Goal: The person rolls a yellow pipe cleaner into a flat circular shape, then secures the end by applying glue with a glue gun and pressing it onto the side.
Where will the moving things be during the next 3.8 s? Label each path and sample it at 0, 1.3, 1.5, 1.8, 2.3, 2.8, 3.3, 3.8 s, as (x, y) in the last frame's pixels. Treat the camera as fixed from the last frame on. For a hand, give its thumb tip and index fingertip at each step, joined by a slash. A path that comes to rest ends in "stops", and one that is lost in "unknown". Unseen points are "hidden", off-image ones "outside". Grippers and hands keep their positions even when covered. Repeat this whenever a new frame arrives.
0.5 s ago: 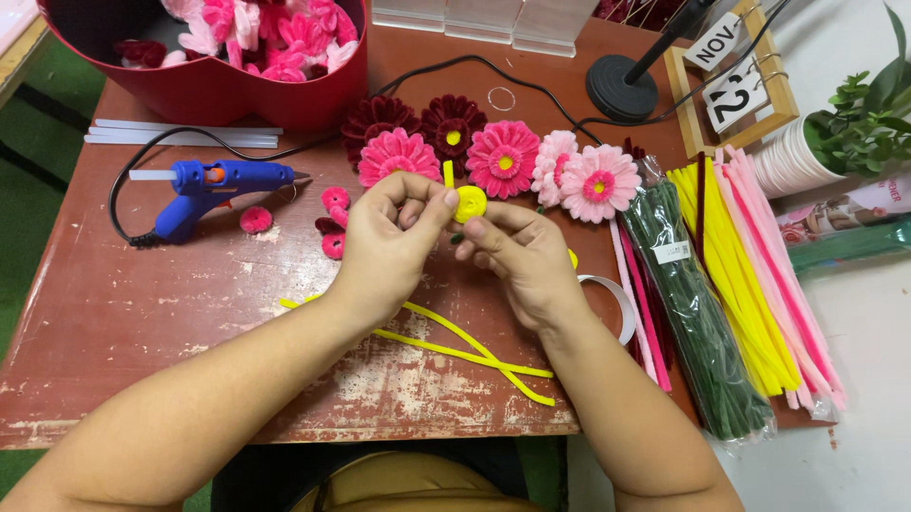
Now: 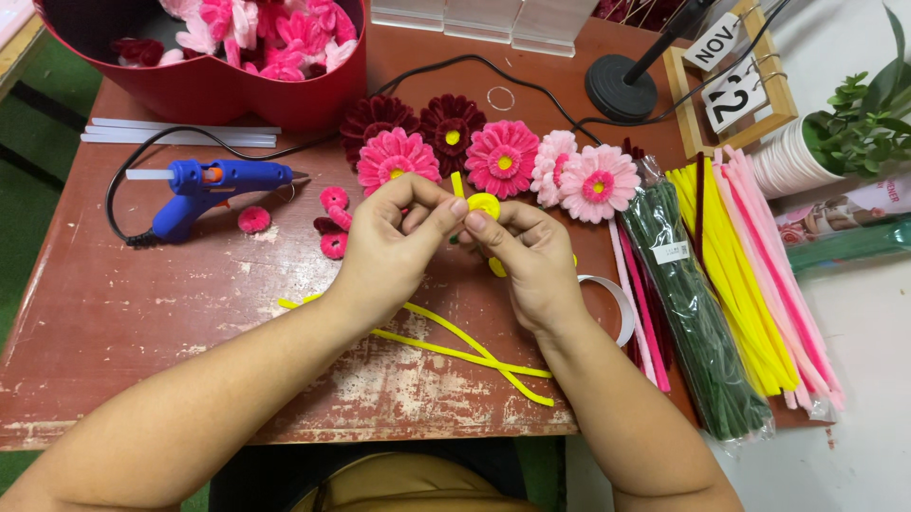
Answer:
coiled yellow pipe cleaner: (483, 208) (473, 198) (472, 197) (475, 198) (492, 195) (480, 204) (467, 218) (461, 211)
left hand: (466, 202)/(465, 206) (451, 195)/(450, 201) (451, 192)/(452, 198) (456, 195)/(455, 201) (463, 201)/(460, 198) (465, 218)/(469, 213) (462, 227)/(461, 216) (453, 214)/(453, 207)
right hand: (468, 211)/(468, 215) (468, 215)/(463, 209) (466, 214)/(463, 211) (465, 212)/(464, 213) (482, 207)/(480, 212) (471, 215)/(472, 220) (465, 231)/(468, 225) (461, 224)/(460, 223)

